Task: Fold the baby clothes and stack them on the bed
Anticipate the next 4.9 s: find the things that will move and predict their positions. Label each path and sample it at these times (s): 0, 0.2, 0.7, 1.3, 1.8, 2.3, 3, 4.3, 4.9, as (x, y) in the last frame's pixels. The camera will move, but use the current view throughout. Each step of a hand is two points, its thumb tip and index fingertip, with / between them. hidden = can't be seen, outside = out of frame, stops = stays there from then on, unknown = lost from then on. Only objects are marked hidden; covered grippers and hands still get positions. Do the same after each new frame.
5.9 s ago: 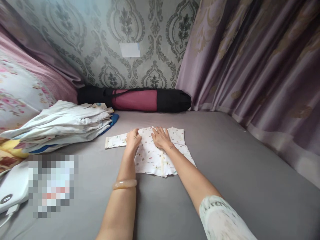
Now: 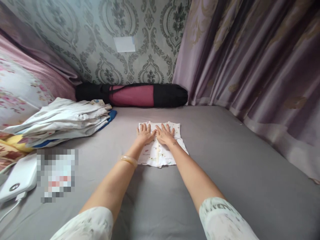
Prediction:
white patterned baby shirt: (159, 143) (159, 143) (159, 143) (159, 143) (159, 143) (159, 143) (159, 145) (159, 130) (161, 130)
left hand: (155, 130)/(149, 124) (155, 129)/(150, 125) (155, 130)/(153, 124) (156, 131)/(153, 122) (160, 155)/(160, 143) (149, 169)/(153, 155) (134, 164)/(143, 162) (140, 124)/(142, 124) (140, 123)/(142, 125)
right hand: (157, 131)/(156, 126) (157, 130)/(156, 126) (164, 129)/(164, 124) (165, 127)/(166, 122) (166, 154)/(163, 144) (178, 164)/(174, 152) (191, 161)/(182, 162) (178, 124)/(175, 122) (179, 124)/(177, 121)

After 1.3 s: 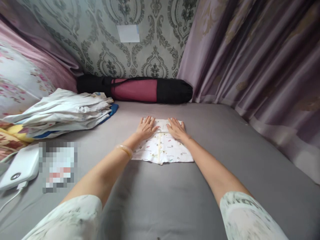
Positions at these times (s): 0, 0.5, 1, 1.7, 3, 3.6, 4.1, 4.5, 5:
white patterned baby shirt: (161, 140) (161, 140) (161, 140) (161, 141) (161, 127) stops
left hand: (158, 127)/(155, 118) (161, 152)/(162, 140) (150, 166)/(154, 151) (135, 160)/(144, 159) (142, 120)/(144, 119) (142, 119)/(144, 120) (142, 118)/(142, 119) (145, 117)/(142, 116) (160, 126)/(159, 121)
right hand: (168, 124)/(169, 118) (168, 151)/(165, 141) (179, 163)/(176, 150) (194, 160)/(184, 161) (181, 121)/(178, 119) (182, 121)/(180, 118) (182, 120)/(182, 120) (184, 117)/(182, 118) (162, 127)/(160, 121)

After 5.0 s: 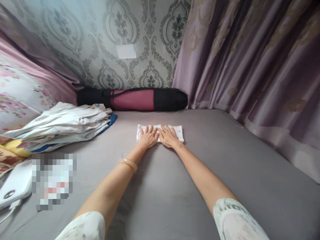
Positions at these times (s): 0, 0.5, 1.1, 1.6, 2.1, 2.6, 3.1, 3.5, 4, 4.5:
left hand: (159, 134)/(158, 128) (158, 133)/(153, 127) (149, 134)/(147, 128) (153, 131)/(150, 125) unknown
right hand: (160, 134)/(158, 128) (163, 133)/(164, 127) (172, 133)/(171, 128) (170, 130)/(170, 125) (169, 132)/(170, 127) (165, 133)/(165, 128) (161, 132)/(161, 127) (160, 131)/(161, 127) (153, 133)/(155, 128) (147, 132)/(149, 127)

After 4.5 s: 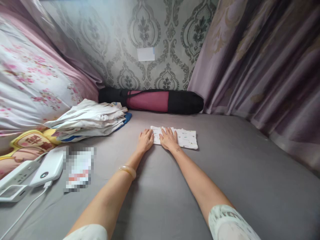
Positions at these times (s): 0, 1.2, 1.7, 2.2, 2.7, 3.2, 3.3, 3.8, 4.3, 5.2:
white patterned baby shirt: (173, 137) (173, 137) (173, 137) (173, 137) (173, 137) (173, 137) (173, 137) (172, 137) (172, 137) (176, 131)
left hand: (152, 134)/(153, 130) (148, 131)/(149, 127) (158, 137)/(160, 133) (158, 138)/(159, 133) (158, 138)/(159, 133) (158, 138)/(159, 134) (158, 138)/(159, 134) (161, 129)/(159, 131) (159, 131)/(159, 128) (158, 123)/(158, 122)
right hand: (160, 134)/(162, 129) (150, 134)/(150, 128) (163, 135)/(163, 129) (171, 136)/(171, 130) (178, 137)/(179, 131) (184, 136)/(185, 131) (184, 137)/(185, 132) (187, 133)/(184, 133) (187, 133)/(185, 130) (196, 130)/(192, 128)

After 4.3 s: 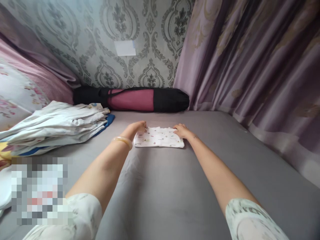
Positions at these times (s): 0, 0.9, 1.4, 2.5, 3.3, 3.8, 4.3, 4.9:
white patterned baby shirt: (159, 137) (161, 132) (159, 160) (157, 156) stops
left hand: (146, 132)/(146, 129) (141, 125)/(142, 124) (133, 168)/(140, 168) (156, 166)/(155, 148) (154, 156)/(155, 147) (155, 155)/(151, 146) (150, 152)/(145, 145) (145, 152)/(141, 145)
right hand: (175, 132)/(173, 129) (182, 129)/(178, 127) (187, 166)/(178, 166) (160, 160)/(160, 148) unknown

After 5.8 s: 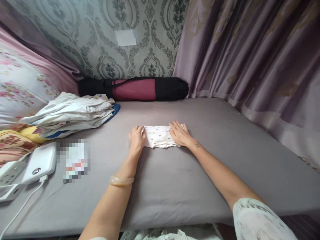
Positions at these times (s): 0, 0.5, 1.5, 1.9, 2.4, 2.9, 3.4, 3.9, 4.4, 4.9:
left hand: (144, 131)/(144, 127) (144, 132)/(145, 128) (136, 131)/(140, 127) (134, 131)/(138, 125) (134, 130)/(137, 125) (152, 134)/(154, 131) (159, 136)/(158, 130) (158, 136)/(155, 129) (151, 133)/(148, 129) (146, 133)/(142, 138)
right hand: (170, 131)/(169, 124) (163, 133)/(162, 127) (145, 134)/(148, 127) (142, 133)/(144, 126) (140, 135)/(141, 127) (157, 134)/(157, 128) (168, 133)/(169, 127) (175, 133)/(176, 126) (183, 131)/(182, 128) (182, 132)/(184, 131)

